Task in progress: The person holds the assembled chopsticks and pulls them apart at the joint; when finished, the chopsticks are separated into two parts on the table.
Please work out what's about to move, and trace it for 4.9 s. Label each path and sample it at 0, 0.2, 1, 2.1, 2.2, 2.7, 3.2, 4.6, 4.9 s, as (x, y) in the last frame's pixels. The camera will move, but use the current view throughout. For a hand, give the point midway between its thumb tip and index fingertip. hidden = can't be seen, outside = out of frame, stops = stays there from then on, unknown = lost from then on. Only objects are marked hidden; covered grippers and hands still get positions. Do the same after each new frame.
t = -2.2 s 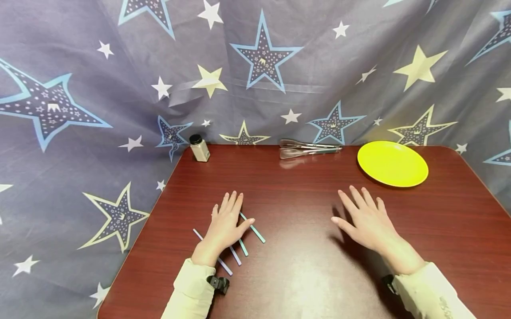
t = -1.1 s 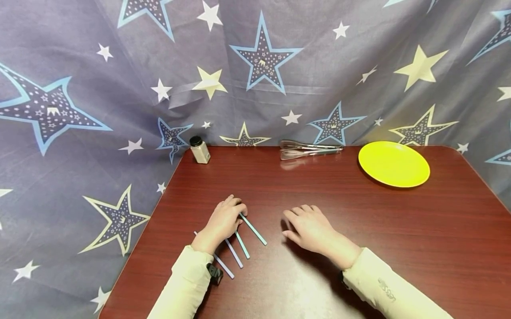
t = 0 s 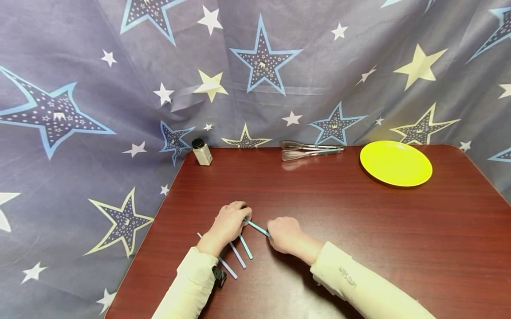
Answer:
light blue chopstick tip half: (251, 223) (253, 223) (279, 223) (307, 229) (308, 229) (301, 216) (301, 198) (300, 193) (301, 193)
light blue chopstick handle half: (263, 231) (267, 230) (299, 224) (315, 228) (316, 228) (333, 225) (342, 227) (342, 244) (341, 243)
left hand: (242, 221) (244, 220) (271, 224) (306, 229) (306, 229) (296, 217) (288, 199) (287, 192) (288, 193)
right hand: (268, 234) (272, 231) (301, 222) (310, 230) (310, 229) (328, 227) (340, 229) (337, 243) (335, 243)

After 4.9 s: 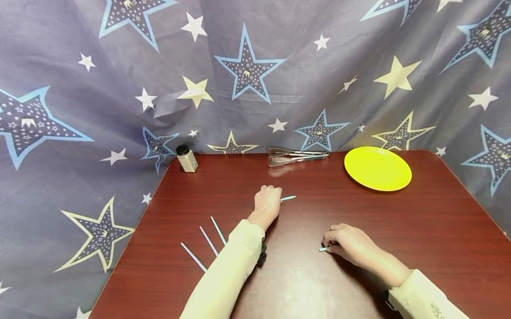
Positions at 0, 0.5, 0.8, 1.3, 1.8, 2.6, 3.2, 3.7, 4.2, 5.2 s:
light blue chopstick handle half: (324, 249) (324, 248) (342, 254) stops
light blue chopstick tip half: (216, 227) (216, 227) (216, 227) (216, 227) (216, 227) (216, 227) (223, 238) (225, 239) (229, 240) (236, 239)
light blue chopstick handle half: (233, 260) (233, 260) (233, 260) (233, 260) (233, 260) (233, 260) (234, 267) (233, 267) (240, 263) (253, 259)
left hand: (274, 199) (269, 199) (265, 201) (255, 211) (238, 222) (214, 227) (217, 231) (220, 231) (222, 232) (227, 233)
right hand: (321, 249) (317, 245) (316, 243) (307, 241) (302, 241) (290, 247) (258, 258) (242, 260) (242, 257) (256, 247)

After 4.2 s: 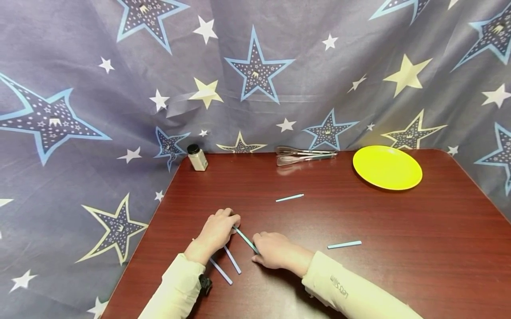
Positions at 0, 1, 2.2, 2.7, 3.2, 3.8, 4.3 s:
light blue chopstick tip half: (240, 232) (247, 231) (285, 240) (294, 244) (301, 243) (302, 242) (294, 230)
light blue chopstick handle half: (253, 247) (260, 241) (293, 239) (296, 244) (302, 245) (305, 244) (318, 236)
left hand: (231, 229) (237, 230) (279, 241) (287, 247) (291, 247) (294, 244) (284, 233)
right hand: (251, 253) (265, 243) (287, 243) (295, 245) (300, 246) (304, 245) (316, 239)

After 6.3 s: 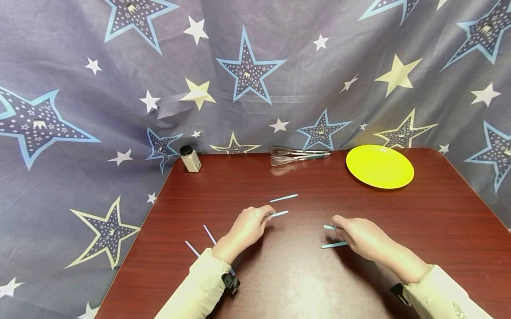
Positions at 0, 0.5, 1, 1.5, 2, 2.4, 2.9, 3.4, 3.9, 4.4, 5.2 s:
light blue chopstick tip half: (279, 214) (282, 211) (289, 203) (290, 201) (289, 200) (289, 200) (290, 199) (290, 199) (290, 199) (290, 199) (284, 200)
light blue chopstick handle half: (330, 228) (331, 230) (330, 228) (326, 232) (327, 235) (328, 234) (331, 236) (333, 237) (333, 237) (334, 239) (338, 245)
left hand: (268, 215) (272, 211) (276, 205) (277, 202) (276, 201) (275, 200) (277, 200) (277, 199) (277, 199) (276, 197) (267, 203)

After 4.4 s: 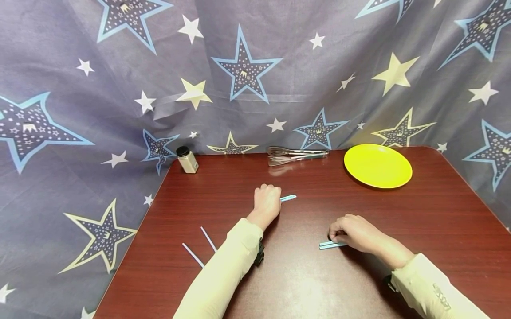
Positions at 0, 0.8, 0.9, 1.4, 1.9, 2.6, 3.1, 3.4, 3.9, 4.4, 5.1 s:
light blue chopstick handle half: (330, 243) (337, 254) stops
lavender chopstick: (213, 247) (213, 247) (213, 247) (213, 247) (213, 247) (213, 247) (213, 247) (213, 247) (213, 247) (206, 263) (211, 265)
left hand: (274, 198) (265, 204) (264, 205) (256, 216) (247, 224) (238, 232) (229, 233) (219, 230) (204, 235) (203, 241) (203, 241)
right hand: (329, 240) (324, 232) (323, 231) (316, 231) (307, 235) (296, 238) (292, 240) (289, 242) (286, 244) (283, 249) (284, 251)

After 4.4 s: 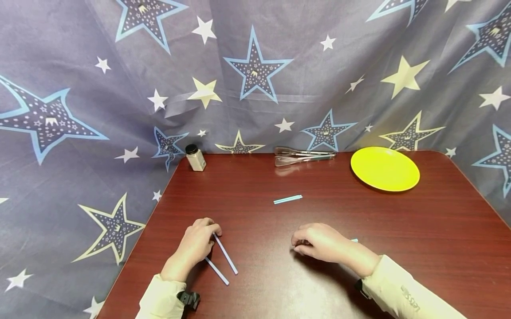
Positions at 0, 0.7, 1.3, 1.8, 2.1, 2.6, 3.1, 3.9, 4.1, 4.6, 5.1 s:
lavender chopstick: (224, 250) (226, 250) (234, 244) (243, 238) (255, 235) (276, 237) (285, 238) (292, 241) (296, 242) (298, 243) (301, 243)
left hand: (210, 237) (210, 237) (213, 236) (219, 235) (232, 232) (253, 235) (266, 236) (283, 244) (287, 244) (290, 246) (294, 246)
right hand: (290, 248) (290, 249) (292, 249) (291, 248) (289, 244) (283, 235) (284, 242) (295, 243) (295, 245) (296, 245) (300, 244)

